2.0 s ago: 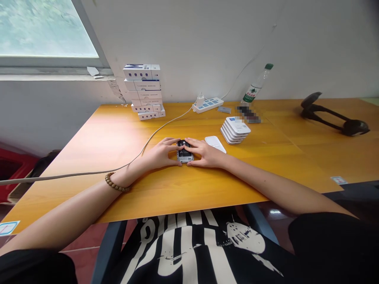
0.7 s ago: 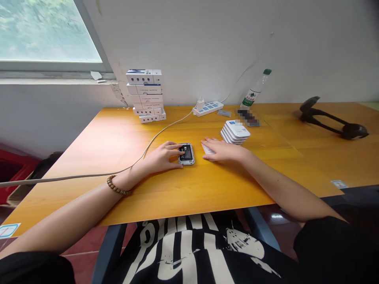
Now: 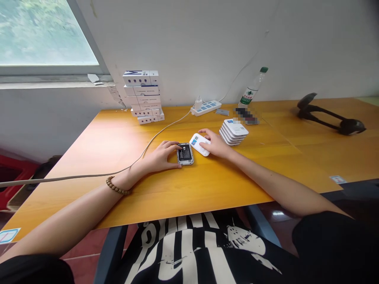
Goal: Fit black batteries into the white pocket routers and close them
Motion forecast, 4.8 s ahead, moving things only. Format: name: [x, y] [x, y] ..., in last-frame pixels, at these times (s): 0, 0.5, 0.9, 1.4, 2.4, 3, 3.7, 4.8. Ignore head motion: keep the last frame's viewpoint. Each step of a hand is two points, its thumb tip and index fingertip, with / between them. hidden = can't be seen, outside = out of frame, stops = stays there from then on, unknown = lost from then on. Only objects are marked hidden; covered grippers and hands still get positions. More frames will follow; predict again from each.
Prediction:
white pocket router body: [185, 155] [185, 160] [186, 156] [186, 157] [187, 157] [184, 149] [189, 155] [237, 124]
white router back cover: [200, 144] [187, 150] [186, 154] [186, 155] [187, 160] [184, 149] [191, 154] [238, 122]
left hand: [182, 167]/[182, 149] [183, 168]/[181, 148] [183, 168]/[181, 147] [183, 169]/[183, 150] [184, 153]/[175, 161] [186, 156]/[187, 158] [193, 166]/[187, 172] [135, 212]/[129, 222]
right hand: [200, 143]/[198, 135] [192, 151]/[189, 148] [190, 154]/[185, 152] [190, 149]/[187, 144] [191, 152]/[192, 156] [188, 161]/[190, 163] [192, 170]/[181, 135] [241, 137]/[226, 117]

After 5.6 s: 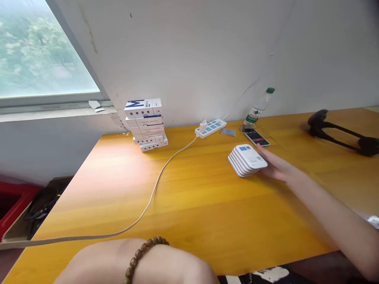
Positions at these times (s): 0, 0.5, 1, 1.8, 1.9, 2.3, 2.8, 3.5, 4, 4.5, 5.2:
white pocket router body: [251, 158] [242, 159] [208, 161] [204, 164] [204, 165] [204, 164] [192, 164] stops
white router back cover: [251, 156] [242, 157] [208, 160] [203, 162] [203, 163] [203, 162] [191, 163] stops
stack of white pocket routers: [246, 162] [238, 161] [206, 162] [205, 166] [204, 168] [203, 166] [192, 166] stops
right hand: [255, 143]/[240, 154] [235, 151]/[232, 154] [199, 155]/[199, 160] [218, 144]/[202, 155] [216, 144]/[201, 158] [214, 146]/[204, 156] [198, 146]/[190, 156] [200, 145]/[195, 156] [200, 143]/[200, 155] unknown

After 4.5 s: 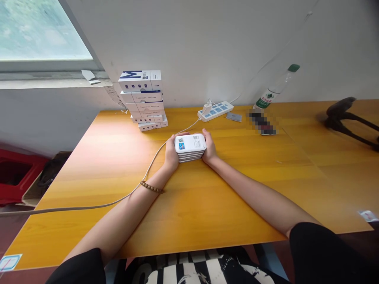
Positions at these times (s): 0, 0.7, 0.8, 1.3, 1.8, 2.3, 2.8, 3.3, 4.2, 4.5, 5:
left hand: [174, 134]/[188, 135] [175, 135]/[188, 136] [175, 134]/[188, 136] [175, 134]/[187, 137] [176, 132]/[187, 137] [172, 130]/[183, 136] [170, 136]/[176, 135] [183, 161]/[185, 146] stops

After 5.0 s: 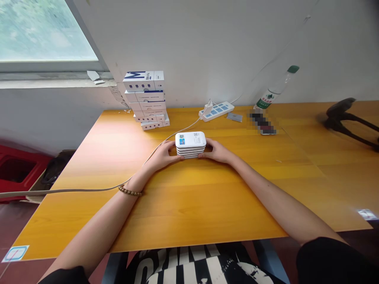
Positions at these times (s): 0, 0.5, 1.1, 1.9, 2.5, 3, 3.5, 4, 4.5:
left hand: [184, 157]/[184, 143] [184, 157]/[184, 144] [183, 155]/[182, 139] [184, 153]/[183, 139] [184, 152]/[182, 137] [182, 148]/[181, 134] [184, 150]/[181, 136] [186, 158]/[183, 136] [182, 158]/[183, 137]
right hand: [197, 157]/[192, 141] [197, 157]/[192, 140] [198, 155]/[192, 138] [199, 152]/[193, 136] [200, 153]/[193, 137] [200, 149]/[195, 131] [201, 148]/[194, 133] [202, 145]/[198, 128] [191, 148]/[184, 133]

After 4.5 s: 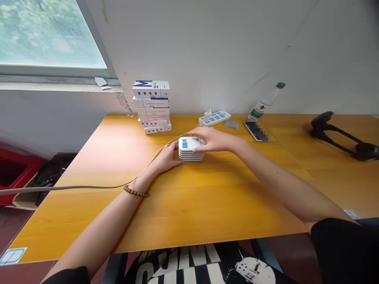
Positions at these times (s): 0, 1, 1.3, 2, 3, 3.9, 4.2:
white pocket router body: [191, 145] [192, 144] [192, 145] [209, 139] [186, 161] [184, 165] [185, 166]
white router back cover: [191, 144] [193, 143] [193, 143] [213, 136] [188, 159] [186, 165] [187, 166]
stack of white pocket routers: [191, 151] [193, 152] [192, 155] [196, 147] [203, 141] stops
left hand: [184, 161]/[185, 141] [182, 156]/[185, 151] [186, 170]/[184, 142] [197, 161]/[193, 140] [189, 175]/[185, 146] [189, 180]/[182, 150] [186, 180]/[183, 151]
right hand: [193, 151]/[186, 137] [193, 146]/[190, 135] [193, 160]/[182, 135] [210, 156]/[198, 127] [186, 178]/[190, 159] [189, 181]/[179, 153] [187, 182]/[180, 154]

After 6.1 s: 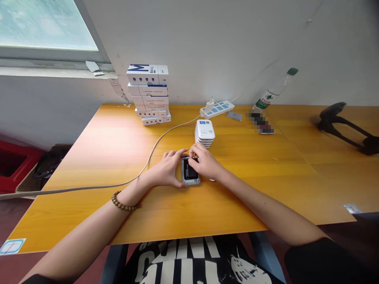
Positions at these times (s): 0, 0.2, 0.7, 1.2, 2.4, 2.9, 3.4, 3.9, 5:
white pocket router body: [190, 172] [182, 163] [177, 162] [176, 163] [171, 162] stops
black battery: [190, 170] [187, 167] [192, 160] [190, 163] [193, 160] [193, 163] stops
stack of white pocket routers: [205, 133] [205, 133] [205, 133] [205, 133] [205, 133] [205, 133] [204, 134] [207, 132] [212, 126]
left hand: [184, 186]/[191, 151] [179, 178]/[183, 148] [170, 175]/[179, 147] [177, 178]/[182, 150] [174, 176]/[180, 150] [179, 175]/[182, 150] [179, 176]/[183, 150] [179, 177]/[182, 148] [179, 177]/[180, 146]
right hand: [189, 159]/[191, 159] [189, 170]/[189, 166] [194, 155]/[195, 151] [194, 157]/[190, 156] [191, 168]/[185, 157] [194, 172]/[188, 162] [204, 151]/[203, 123] [207, 148]/[203, 125] [211, 142]/[207, 119]

